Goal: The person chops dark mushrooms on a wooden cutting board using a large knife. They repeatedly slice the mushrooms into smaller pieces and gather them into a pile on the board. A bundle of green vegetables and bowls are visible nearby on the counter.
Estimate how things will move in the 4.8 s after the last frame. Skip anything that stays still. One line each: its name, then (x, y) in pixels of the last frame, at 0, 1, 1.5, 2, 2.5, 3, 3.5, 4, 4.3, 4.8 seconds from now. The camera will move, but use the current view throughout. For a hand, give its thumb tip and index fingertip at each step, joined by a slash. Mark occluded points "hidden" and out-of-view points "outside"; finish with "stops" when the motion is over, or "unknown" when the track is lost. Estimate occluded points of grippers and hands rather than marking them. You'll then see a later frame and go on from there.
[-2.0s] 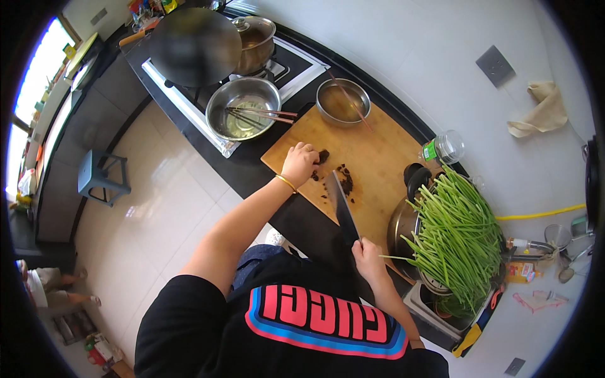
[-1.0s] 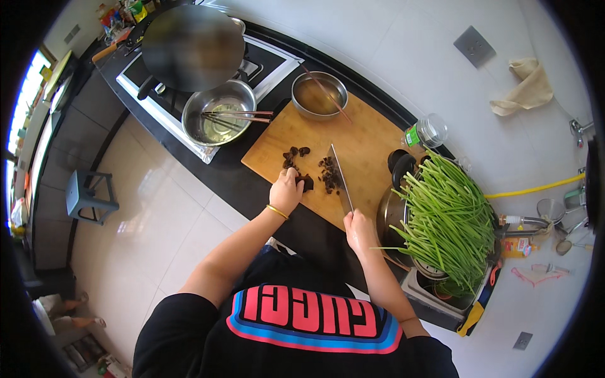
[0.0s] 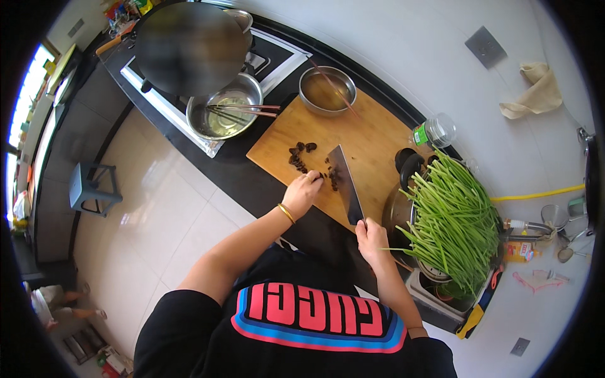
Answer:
large steel cleaver: (347, 189) (332, 197) (332, 197) (333, 198) (332, 197) (331, 194) (329, 191) (328, 183) (327, 188) (331, 191)
right hand: (359, 222)/(362, 230) (345, 228)/(350, 235) (347, 230)/(352, 235) (347, 230)/(351, 236) (344, 229)/(348, 236) (346, 228)/(349, 234) (339, 225)/(343, 232) (339, 216)/(341, 222) (343, 220)/(347, 227) (345, 221)/(350, 228)

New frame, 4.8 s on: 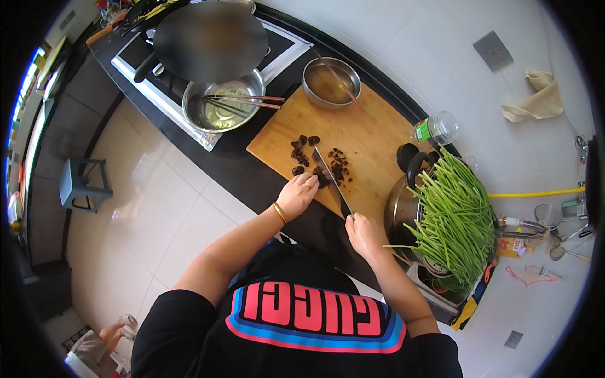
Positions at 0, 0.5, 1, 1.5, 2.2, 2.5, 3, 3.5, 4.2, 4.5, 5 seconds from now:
large steel cleaver: (334, 186) (329, 177) (335, 186) (334, 185) (326, 181) (333, 181) (328, 187) (332, 175) (333, 175) (331, 188) (322, 174)
right hand: (348, 217)/(353, 224) (340, 209)/(343, 218) (347, 218)/(352, 226) (348, 218)/(352, 227) (338, 214)/(344, 224) (346, 214)/(351, 223) (341, 218)/(346, 228) (341, 208)/(344, 218) (340, 208)/(342, 216) (343, 221)/(347, 230) (332, 205)/(336, 215)

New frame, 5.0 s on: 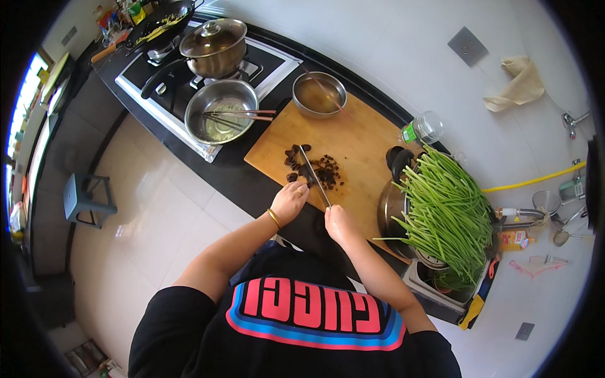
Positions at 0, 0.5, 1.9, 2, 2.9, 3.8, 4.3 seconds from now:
large steel cleaver: (316, 179) (325, 185) (332, 195) (332, 196) (327, 184) (321, 187) (319, 187)
right hand: (327, 208)/(331, 217) (338, 216)/(343, 224) (345, 224)/(351, 232) (345, 224)/(352, 233) (338, 217)/(342, 225) (333, 217)/(339, 226) (331, 216)/(337, 226)

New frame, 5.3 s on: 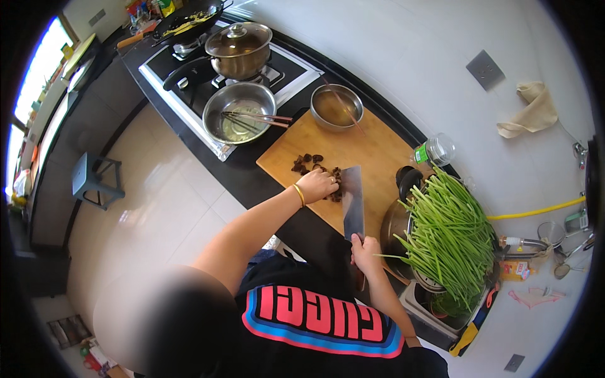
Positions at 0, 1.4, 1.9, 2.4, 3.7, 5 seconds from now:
large steel cleaver: (354, 204) (337, 199) (336, 194) (339, 193) (337, 193) (354, 203)
clump of dark mushroom pieces: (333, 184) (324, 193) (324, 194) (323, 195) (316, 193) (326, 192)
left hand: (328, 190)/(329, 189) (318, 196)/(319, 194) (316, 197)/(319, 194) (318, 194)/(319, 191) (310, 190)/(308, 187) (325, 170)/(330, 164)
right hand: (352, 234)/(355, 248) (341, 228)/(344, 239) (343, 225)/(346, 235) (341, 224)/(345, 234) (340, 225)/(344, 235) (351, 233)/(353, 244)

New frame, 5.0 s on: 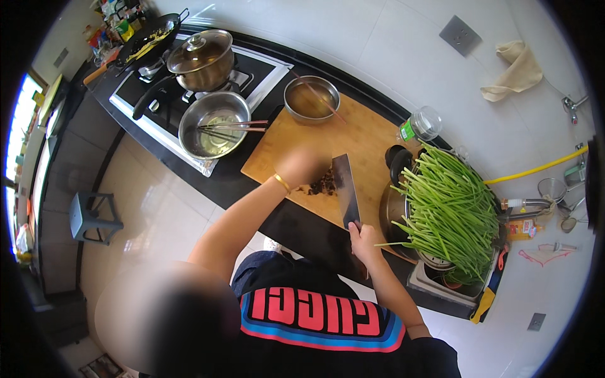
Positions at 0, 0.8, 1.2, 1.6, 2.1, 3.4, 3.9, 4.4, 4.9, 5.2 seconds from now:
large steel cleaver: (347, 193) (345, 199) (341, 195) (333, 196) (330, 196) (320, 187) (318, 191) stops
clump of dark mushroom pieces: (317, 187) (317, 187) (316, 186) (316, 185) (315, 186) (304, 190) (302, 190) hidden hidden hidden
left hand: (312, 165)/(316, 159) (306, 173)/(305, 170) (307, 170)/(308, 167) (306, 172)/(309, 162) (303, 172)/(304, 161) (298, 193)/(298, 191) (298, 191)/(297, 189) (292, 193)/(291, 187) stops
right hand: (349, 224)/(353, 234) (348, 230)/(354, 241) (346, 227)/(351, 237) (340, 225)/(346, 234) (340, 221)/(345, 229) (334, 217)/(340, 226) (332, 219)/(339, 229) stops

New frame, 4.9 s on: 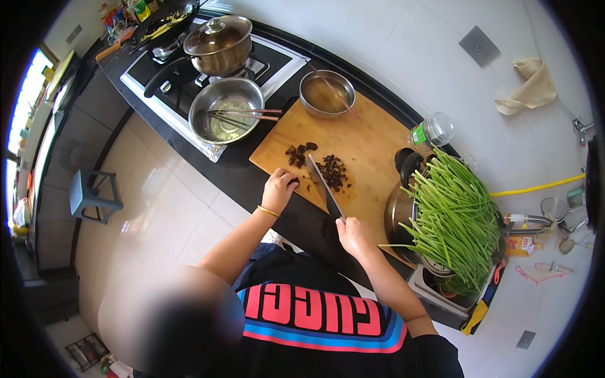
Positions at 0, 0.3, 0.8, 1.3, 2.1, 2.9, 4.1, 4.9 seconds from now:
large steel cleaver: (325, 189) (325, 186) (328, 184) (344, 171) (336, 170) (341, 165) (327, 186) (325, 186)
left hand: (297, 183)/(295, 177) (301, 184)/(298, 176) (304, 181)/(302, 176) (308, 178)/(304, 172) (306, 182)/(306, 175) (307, 184)/(307, 176) (310, 183)/(311, 181) (306, 185)/(309, 183)
right hand: (338, 219)/(344, 230) (337, 219)/(343, 228) (340, 215)/(346, 223) (352, 201)/(357, 211) (345, 199)/(352, 212) (350, 195)/(354, 209) (337, 214)/(342, 224) (337, 216)/(344, 225)

